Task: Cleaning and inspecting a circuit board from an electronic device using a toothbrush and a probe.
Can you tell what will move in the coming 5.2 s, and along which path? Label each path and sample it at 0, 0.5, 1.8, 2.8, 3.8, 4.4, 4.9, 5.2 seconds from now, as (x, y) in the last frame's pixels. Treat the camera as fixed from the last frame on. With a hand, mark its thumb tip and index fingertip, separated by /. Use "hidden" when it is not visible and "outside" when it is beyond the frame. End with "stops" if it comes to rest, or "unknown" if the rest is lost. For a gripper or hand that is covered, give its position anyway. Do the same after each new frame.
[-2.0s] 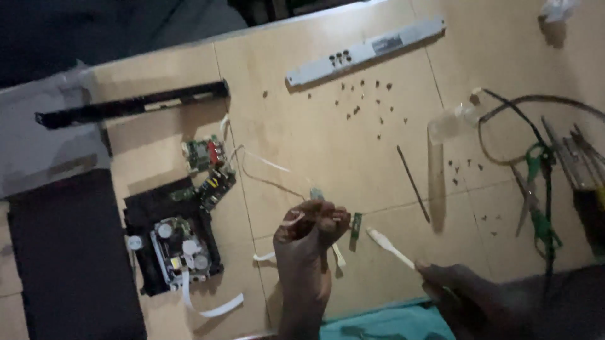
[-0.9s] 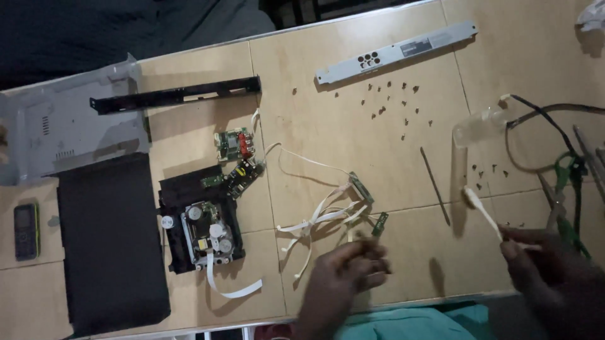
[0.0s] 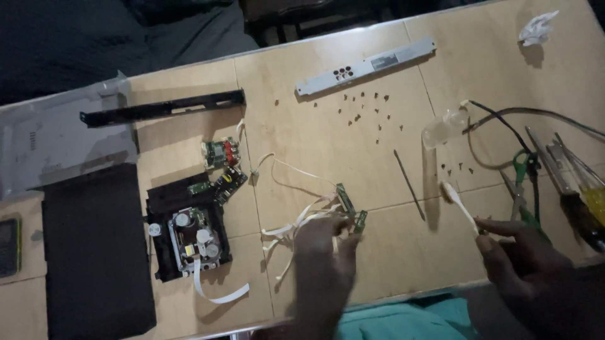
white and green toothbrush: (475, 229) (483, 228) (409, 236) hidden (408, 225) stops
thin metal probe: (409, 184) (409, 184) (409, 184) (409, 184) (409, 184) (437, 195) (482, 214) (469, 218)
small green circuit board with white wires: (254, 177) (265, 182) (290, 215) (377, 214) (356, 211) (371, 215) (371, 215) (379, 213)
left hand: (359, 235)/(350, 223) (375, 224)/(374, 214) (306, 216)/(295, 198) (376, 225)/(371, 174) (349, 215)/(350, 209) (372, 222)/(369, 208) (376, 219)/(378, 206) (385, 218)/(384, 207)
right hand: (482, 244)/(478, 228) (491, 243)/(484, 223) (412, 251)/(410, 234) (391, 215)/(386, 232) (481, 179)/(479, 181) (427, 187)/(429, 192) (424, 233)/(464, 222) (416, 224)/(439, 217)

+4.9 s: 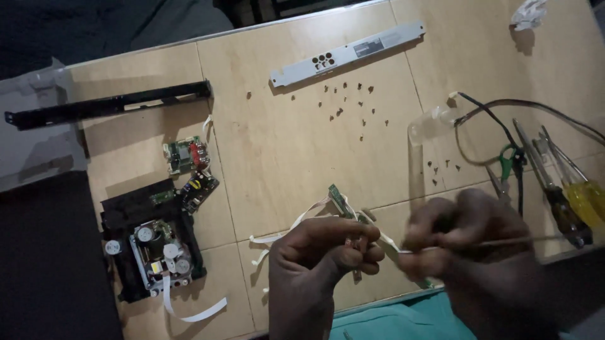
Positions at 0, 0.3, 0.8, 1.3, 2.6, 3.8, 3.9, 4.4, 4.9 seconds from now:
thin metal probe: (482, 244) (471, 256) (465, 264) (473, 266) (468, 257) (488, 282) (487, 280) (489, 279) (486, 258)
small green circuit board with white wires: (356, 245) (365, 244) (369, 244) (372, 241) (370, 239) (369, 244) (369, 242) (367, 242) (374, 249)
left hand: (362, 247)/(364, 229) (373, 245)/(371, 230) (374, 243)/(374, 225) (374, 237)/(377, 225) (370, 235)/(376, 225) (375, 238)/(378, 231) (372, 240)/(372, 227) (369, 244)/(374, 228) (382, 248)/(385, 236)
right hand: (416, 261)/(461, 251) (408, 257)/(435, 253) (397, 250)/(422, 266) (403, 255)/(431, 262) (409, 250)/(436, 249) (392, 253)/(402, 273) (393, 248)/(427, 278) (398, 253)/(426, 258) (401, 254)/(439, 262)

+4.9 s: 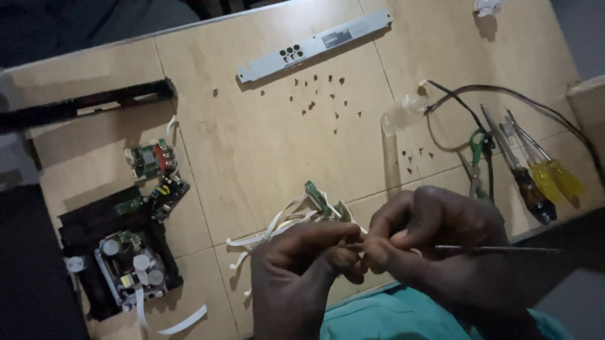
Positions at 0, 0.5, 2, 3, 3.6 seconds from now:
thin metal probe: (454, 248) (450, 250) (466, 270) (443, 264) (441, 288)
small green circuit board with white wires: (347, 246) (344, 245) (341, 245) stops
left hand: (355, 244)/(357, 231) (349, 243)/(352, 231) (338, 246)/(349, 233) (337, 239)/(336, 233) (341, 242)/(335, 229)
right hand: (371, 251)/(408, 256) (376, 257)/(403, 254) (366, 242)/(426, 273) (373, 256)/(394, 247) (349, 251)/(408, 278)

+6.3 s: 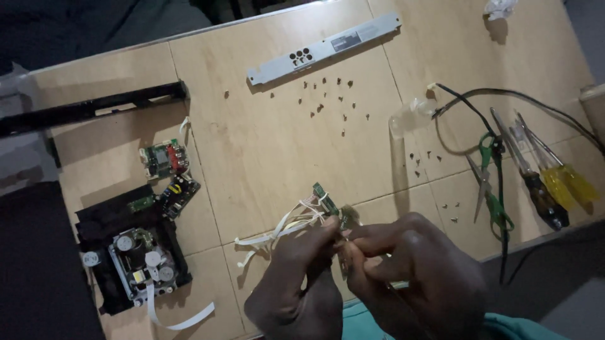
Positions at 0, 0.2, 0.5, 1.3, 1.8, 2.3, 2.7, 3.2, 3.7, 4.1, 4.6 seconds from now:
thin metal probe: (402, 300) (423, 292) (455, 281) (443, 281) hidden hidden hidden hidden (446, 290) (453, 279) (449, 288)
right hand: (339, 240)/(392, 285) (342, 250)/(410, 295) (376, 253)/(415, 274) (371, 259)/(380, 271) (355, 265)/(416, 293) (366, 268)/(424, 286) (361, 269)/(426, 286) (354, 261)/(429, 295) (364, 259)/(403, 288) (365, 259)/(383, 280) (351, 272)/(405, 305)

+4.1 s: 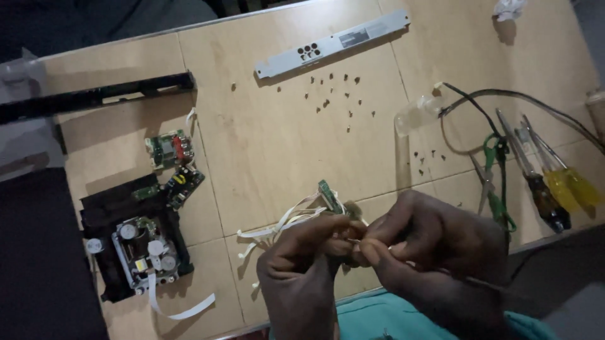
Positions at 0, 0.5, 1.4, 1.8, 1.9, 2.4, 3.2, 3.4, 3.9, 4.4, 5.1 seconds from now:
white and green toothbrush: (365, 223) (365, 223) (365, 223) (365, 223) (365, 223) (365, 223) (365, 223) (365, 223) (365, 223) (365, 223) (406, 227)
thin metal probe: (454, 274) (451, 282) (444, 300) (448, 283) (447, 273) (466, 256) (451, 235) (441, 229) (445, 231) (423, 210) (394, 182)
small green circuit board with white wires: (346, 236) (344, 239) (346, 240) (346, 242) (345, 245) (354, 250) (356, 253) (358, 255) (354, 250) (325, 244) (314, 238)
left hand: (348, 235)/(346, 223) (348, 235)/(347, 225) (350, 240)/(342, 228) (352, 242)/(350, 230) (348, 242)/(349, 232) (349, 257)/(357, 234) (357, 253)/(364, 236) (353, 261)/(365, 238) (343, 257)/(359, 236) (329, 244)/(330, 233) (312, 237)/(322, 228)
right hand: (367, 253)/(384, 273) (353, 262)/(406, 296) (355, 256)/(398, 294) (365, 250)/(380, 264) (365, 251)/(376, 258) (375, 249)/(423, 255) (373, 247)/(419, 240) (370, 251)/(408, 238) (370, 244)/(410, 240) (405, 232)/(412, 225) (410, 242)/(412, 243)

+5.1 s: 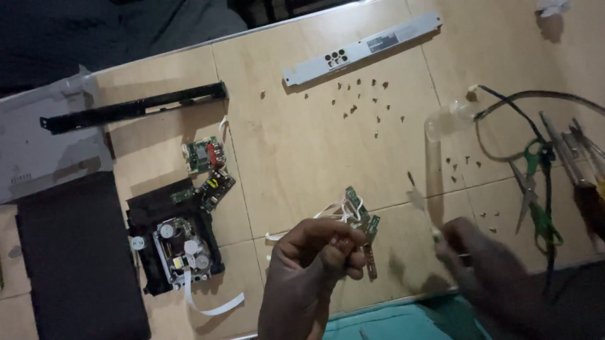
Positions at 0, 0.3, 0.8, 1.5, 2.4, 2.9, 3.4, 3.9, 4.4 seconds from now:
white and green toothbrush: (438, 236) (486, 236) (416, 218) (463, 216) (450, 235) (485, 183) hidden (486, 173) (473, 118)
small green circuit board with white wires: (341, 244) (344, 233) (342, 228) (337, 228) (352, 237) (332, 219) (326, 225) (378, 197) (380, 199)
left hand: (340, 242)/(350, 233) (346, 226)/(354, 222) (361, 230)/(356, 229) (340, 224)/(337, 223) (354, 240)/(347, 229) (327, 221)/(339, 215) (318, 220)/(345, 211) (370, 209)/(376, 211) (393, 200)/(389, 188)
right hand: (440, 249)/(442, 250) (477, 250)/(481, 257) (432, 276)/(403, 264) (505, 279)/(494, 285) (463, 296)/(446, 277) (474, 259)/(438, 231) (482, 244)/(467, 213) (398, 216)/(395, 207) (409, 202)/(397, 207)

